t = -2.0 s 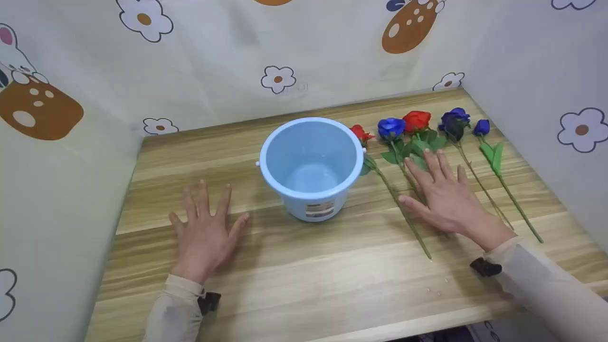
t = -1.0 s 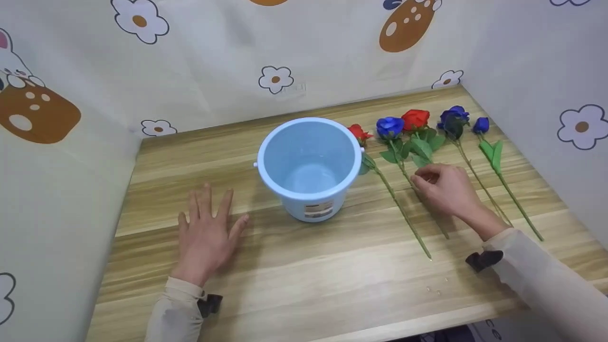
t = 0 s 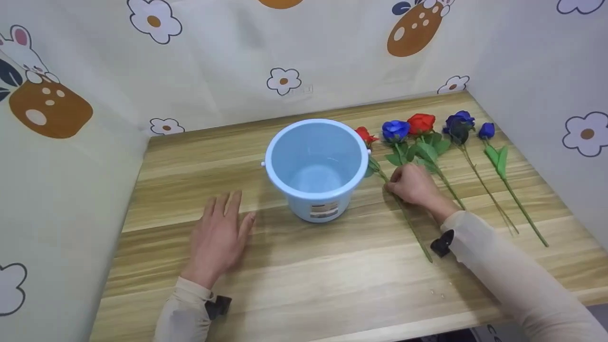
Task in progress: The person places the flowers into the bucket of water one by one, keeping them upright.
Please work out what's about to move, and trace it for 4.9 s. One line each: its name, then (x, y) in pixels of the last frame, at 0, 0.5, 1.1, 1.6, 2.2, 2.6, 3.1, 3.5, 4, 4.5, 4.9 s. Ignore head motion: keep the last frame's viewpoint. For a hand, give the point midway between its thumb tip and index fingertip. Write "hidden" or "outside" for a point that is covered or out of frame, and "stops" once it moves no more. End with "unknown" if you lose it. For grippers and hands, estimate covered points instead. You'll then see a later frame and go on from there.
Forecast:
red rose with long stem: (382, 173) (382, 174) (382, 173) (383, 173) (381, 174) (380, 173) (378, 170) (380, 165) (383, 159) (385, 152) (388, 148)
left hand: (242, 204) (249, 197) (264, 196) (266, 192) (271, 188) (271, 185) stops
right hand: (386, 188) (385, 189) (385, 187) (385, 188) (384, 186) (381, 186) (377, 182) (377, 179) (381, 172) (382, 164) (384, 157)

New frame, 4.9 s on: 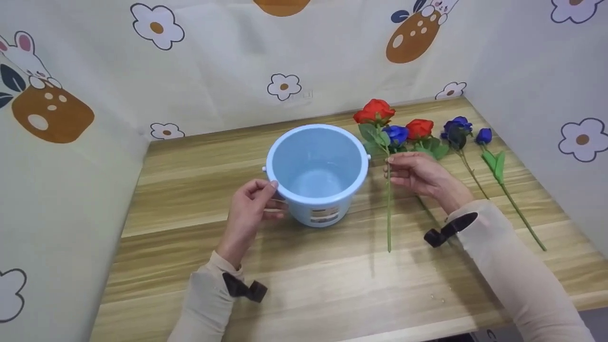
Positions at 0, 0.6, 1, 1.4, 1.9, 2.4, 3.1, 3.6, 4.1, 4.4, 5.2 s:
red rose with long stem: (388, 153) (389, 144) (388, 137) (386, 133) (381, 127) (379, 118) (369, 111) (357, 114) (343, 114) (337, 116) (319, 117)
right hand: (384, 162) (385, 152) (383, 145) (381, 138) (376, 131) (373, 121) (361, 118) (348, 123) (333, 128) (328, 129) (315, 132)

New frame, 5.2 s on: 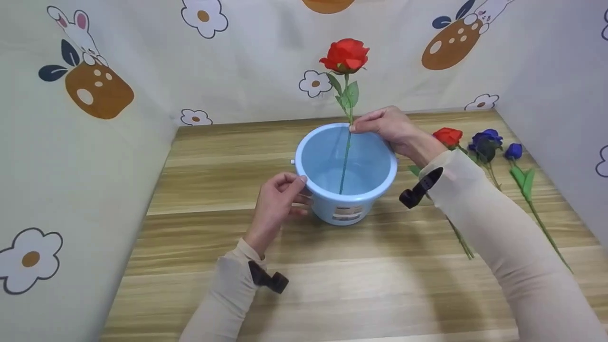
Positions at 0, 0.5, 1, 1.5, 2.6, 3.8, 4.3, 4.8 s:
red rose with long stem: (351, 116) (339, 114) (324, 116) (315, 118) (307, 134) stops
right hand: (345, 130) (337, 131) (324, 132) (317, 132) (317, 150) (316, 140) (342, 124) (365, 122)

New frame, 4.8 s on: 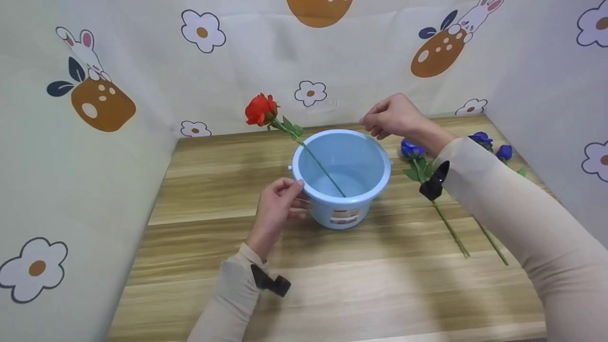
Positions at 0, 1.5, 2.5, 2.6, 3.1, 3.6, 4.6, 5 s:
right hand: (358, 127) (414, 170) (420, 187) (420, 188) (419, 191) (420, 194) (418, 188) (413, 186)

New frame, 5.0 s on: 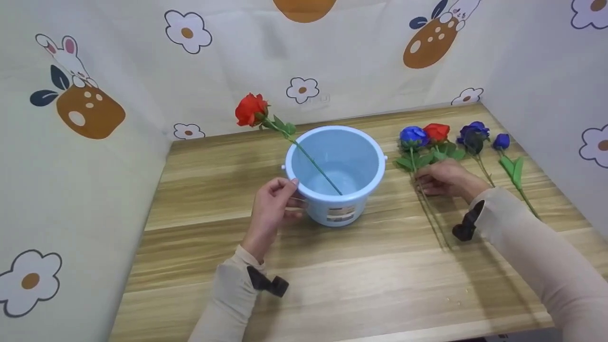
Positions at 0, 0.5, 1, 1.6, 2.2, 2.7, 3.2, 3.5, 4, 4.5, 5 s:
bright blue rose with long stem: (414, 168) (408, 169) (407, 170) (408, 168) (406, 165) (408, 153) (410, 148) (408, 145) (403, 145) (400, 140) (397, 130)
right hand: (410, 180) (403, 179) (401, 179) (403, 177) (402, 172) (405, 158) (406, 148) (405, 145) (401, 140) (399, 133) (397, 124)

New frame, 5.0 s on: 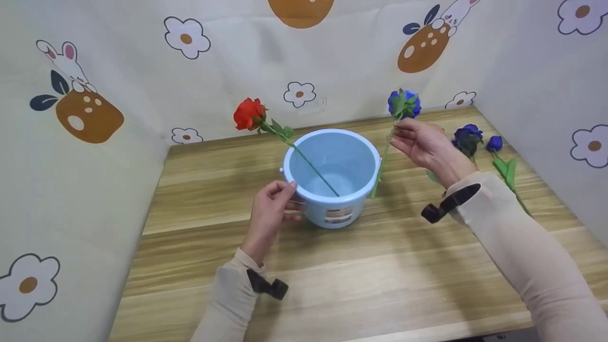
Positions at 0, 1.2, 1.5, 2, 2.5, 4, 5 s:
bright blue rose with long stem: (392, 132) (383, 117) (376, 117) (367, 115) (355, 122) (329, 135) (314, 141)
right hand: (392, 126) (376, 122) (370, 124) (360, 128) (350, 136) (329, 151) (333, 139)

